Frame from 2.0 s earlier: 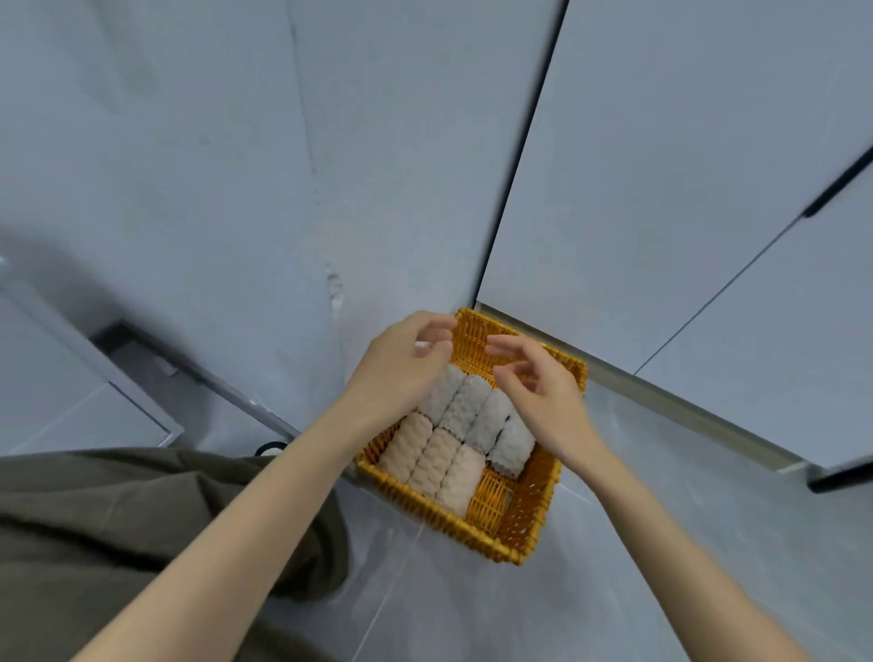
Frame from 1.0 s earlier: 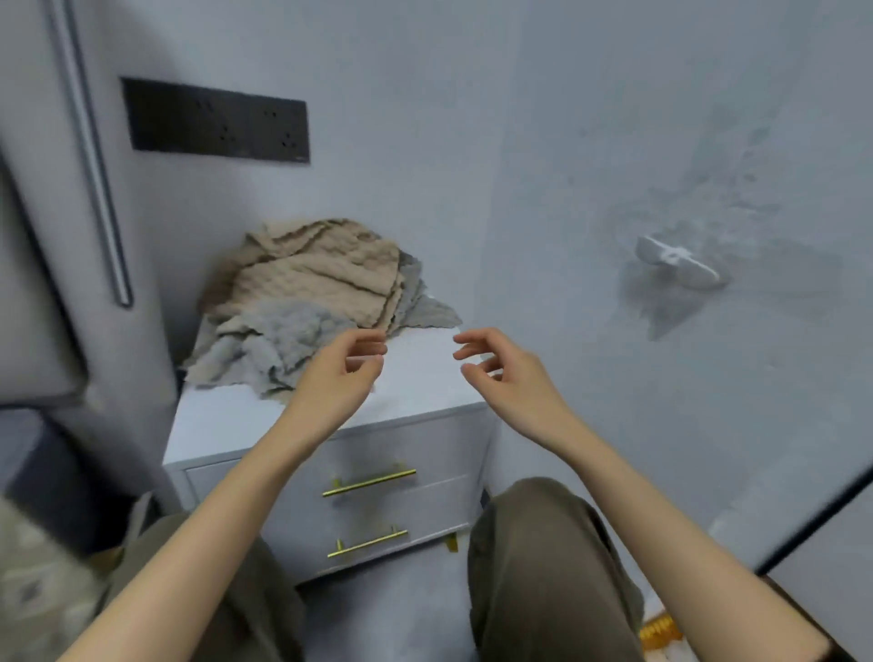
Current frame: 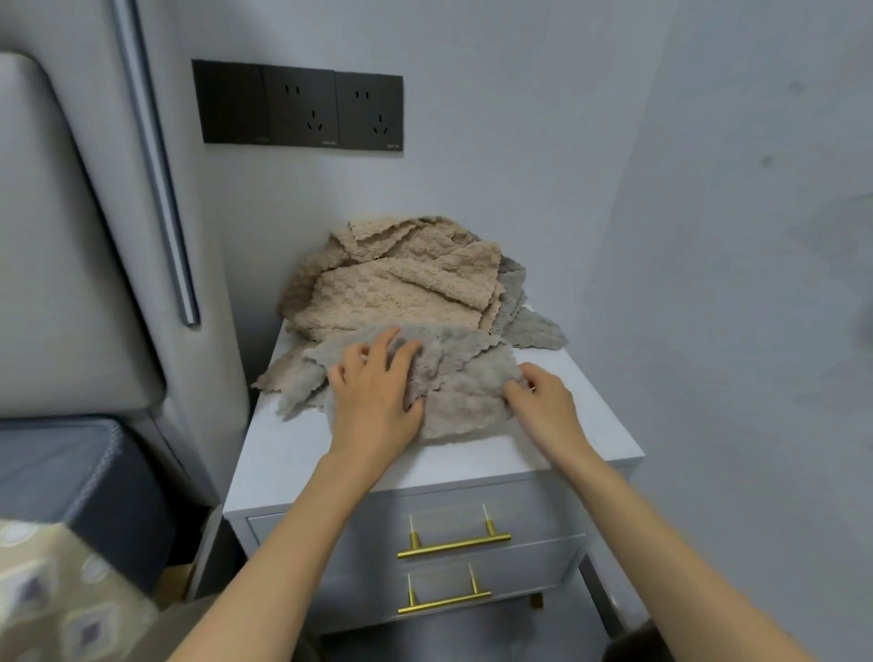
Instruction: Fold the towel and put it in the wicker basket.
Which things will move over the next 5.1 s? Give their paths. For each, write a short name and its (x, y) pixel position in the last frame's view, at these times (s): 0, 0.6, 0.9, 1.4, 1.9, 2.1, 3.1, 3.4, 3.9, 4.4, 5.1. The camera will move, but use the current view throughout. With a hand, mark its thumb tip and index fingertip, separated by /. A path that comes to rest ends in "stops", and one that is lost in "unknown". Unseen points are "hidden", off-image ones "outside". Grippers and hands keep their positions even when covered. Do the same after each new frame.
gray textured towel: (416, 375) (518, 451) (540, 482) (513, 421) (489, 396) (488, 398) (492, 407) (492, 410) (493, 413) (494, 417) (518, 414)
left hand: (416, 400)/(412, 348) (486, 368)/(496, 398) (453, 361)/(461, 392) (437, 331)/(442, 348) (408, 318)/(415, 322) (412, 312)/(419, 318) (382, 407)/(403, 414) (383, 427)/(402, 432) (384, 410)/(410, 427) (444, 370)/(437, 352) (492, 400)/(467, 406)
right hand: (509, 385)/(514, 399) (639, 375)/(660, 379) (642, 419)/(666, 403) (649, 338)/(643, 348) (593, 321)/(579, 321) (583, 334)/(570, 326) (631, 440)/(614, 444) (633, 448)/(614, 453) (637, 428)/(612, 430) (585, 421)/(612, 431) (634, 354)/(609, 340)

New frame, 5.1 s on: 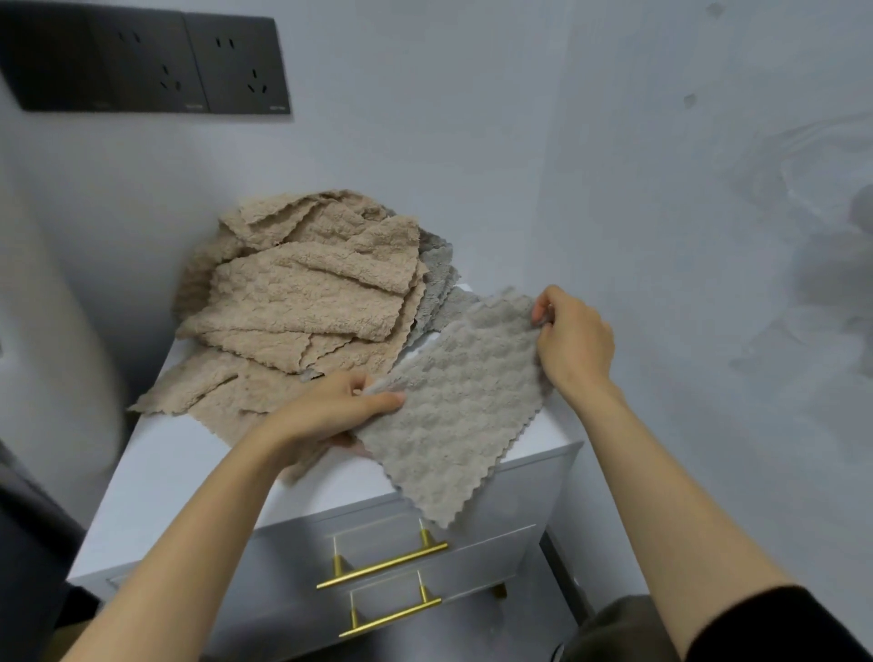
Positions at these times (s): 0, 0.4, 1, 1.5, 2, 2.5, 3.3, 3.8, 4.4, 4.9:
gray textured towel: (461, 403) (470, 396) (460, 393) (467, 391) (475, 393) (498, 393) (495, 387) (494, 392) (484, 397) (482, 396)
left hand: (410, 398)/(388, 406) (436, 421)/(416, 422) (420, 431)/(395, 440) (417, 495)/(435, 424) (429, 481)/(440, 437) (453, 430)/(437, 456) (460, 446)/(476, 447) (452, 445)/(473, 423) (439, 412)/(438, 408) (438, 422)/(456, 416)
right hand: (568, 329)/(540, 316) (511, 321)/(489, 300) (485, 414)/(465, 401) (506, 516)/(487, 469) (530, 462)/(516, 452) (563, 436)/(557, 440) (539, 444)/(509, 433) (553, 457)/(523, 432) (545, 417)/(550, 415) (549, 418)/(518, 404)

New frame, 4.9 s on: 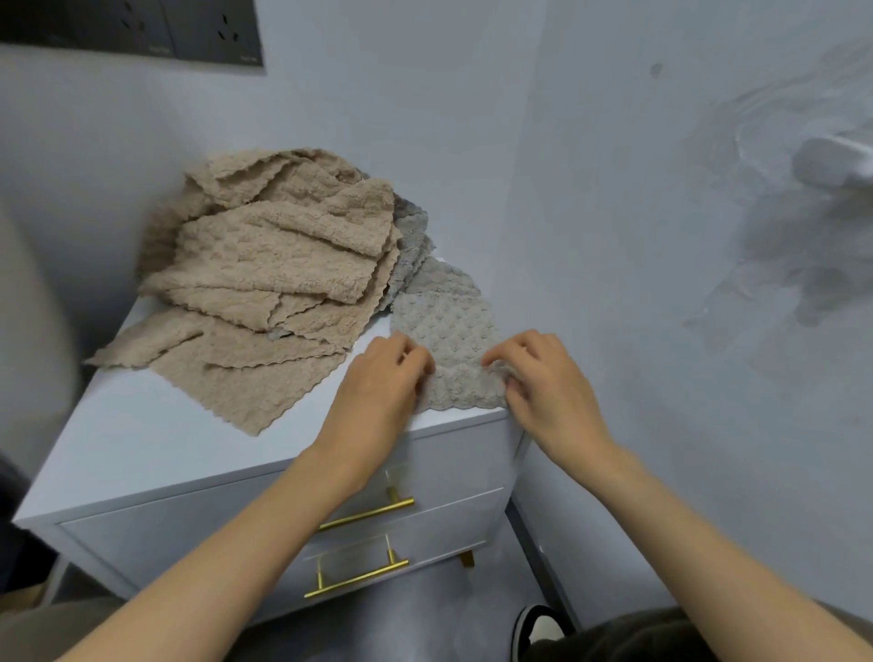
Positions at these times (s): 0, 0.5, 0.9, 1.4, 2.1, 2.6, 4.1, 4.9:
gray textured towel: (450, 352) (449, 354) (451, 355) (450, 359) (448, 357) (451, 359) (445, 376) (438, 373)
left hand: (406, 376)/(424, 372) (422, 400)/(437, 375) (407, 371)/(417, 363) (406, 361)/(399, 352) (408, 388)/(431, 356) (406, 358)/(389, 377) (411, 348)/(397, 375) (414, 348)/(388, 372)
right hand: (515, 374)/(486, 362) (508, 417)/(480, 380) (514, 379)/(493, 370) (507, 365)/(514, 356) (497, 385)/(467, 351) (500, 363)/(492, 362) (474, 351)/(491, 372) (436, 376)/(462, 382)

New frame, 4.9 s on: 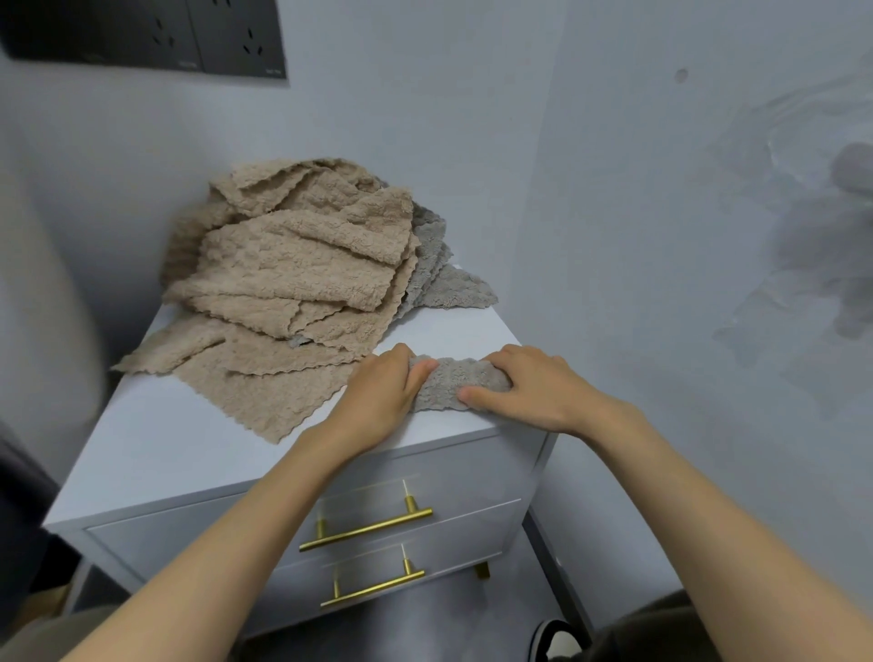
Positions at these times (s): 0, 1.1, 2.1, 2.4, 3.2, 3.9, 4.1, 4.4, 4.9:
gray textured towel: (457, 382) (600, 429) outside outside outside outside outside outside outside
left hand: (433, 356)/(407, 380) (538, 293)/(543, 338) outside outside outside outside outside outside outside
right hand: (456, 386)/(481, 392) (615, 384)/(598, 400) outside outside outside outside outside outside outside

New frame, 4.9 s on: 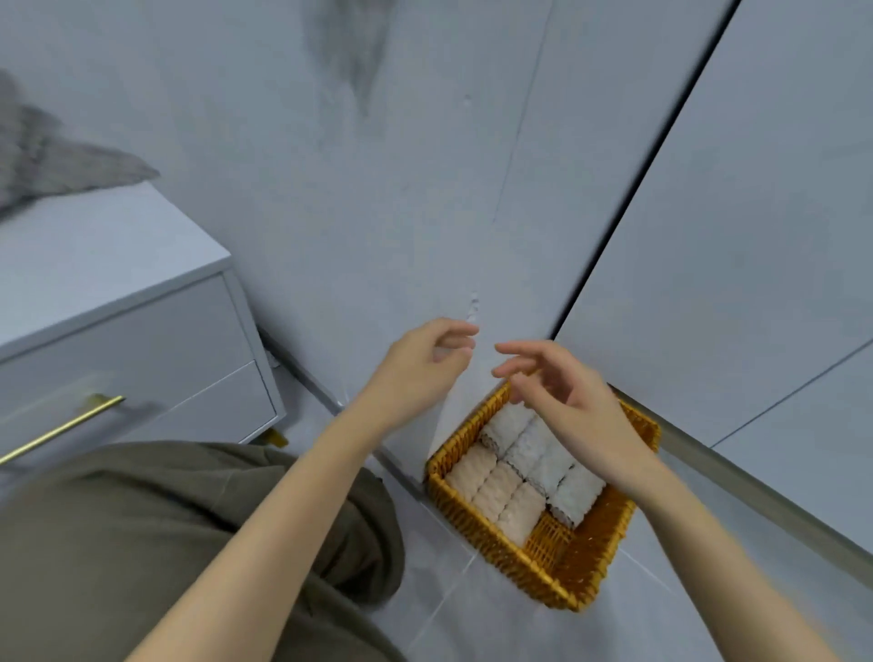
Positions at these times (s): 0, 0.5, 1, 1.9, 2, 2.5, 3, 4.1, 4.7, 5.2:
beige textured towel: outside outside outside outside outside outside outside (4, 270) outside outside
left hand: (469, 343)/(482, 324) outside/(10, 106) outside outside outside outside outside outside outside outside
right hand: (515, 372)/(498, 347) (205, 169)/(145, 114) outside outside outside outside (145, 130)/(89, 119) (29, 157)/(46, 181) (97, 123)/(81, 145) (52, 141)/(15, 124)

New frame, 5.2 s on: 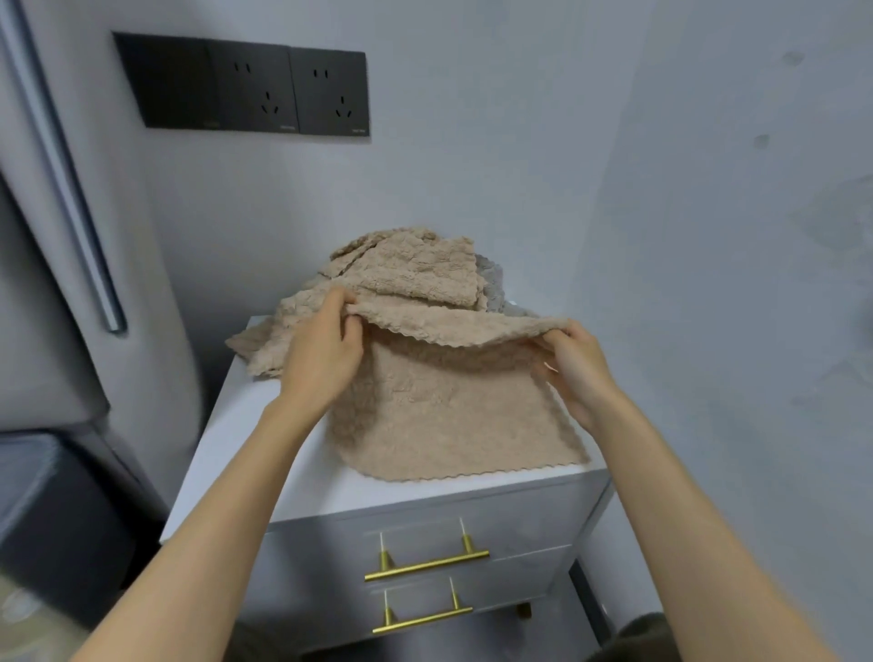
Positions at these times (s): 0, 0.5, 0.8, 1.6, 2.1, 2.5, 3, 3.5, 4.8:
beige textured towel: (457, 389) (456, 423) (465, 423) (481, 442) (484, 437) (485, 439) (479, 439) (510, 418) (516, 405)
left hand: (352, 311)/(360, 306) (369, 413)/(361, 407) (350, 470)/(378, 456) (399, 445)/(358, 401) (377, 403)/(365, 379) (386, 394)/(362, 379) (387, 391)/(378, 376) (462, 424)/(436, 414) (487, 512)/(494, 440)
right hand: (543, 337)/(528, 322) (554, 398)/(553, 402) (573, 438)/(564, 414) (604, 437)/(623, 438) (598, 420)/(609, 425) (593, 411)/(599, 404) (565, 420)/(582, 422) (610, 363)/(611, 341) (549, 503)/(537, 473)

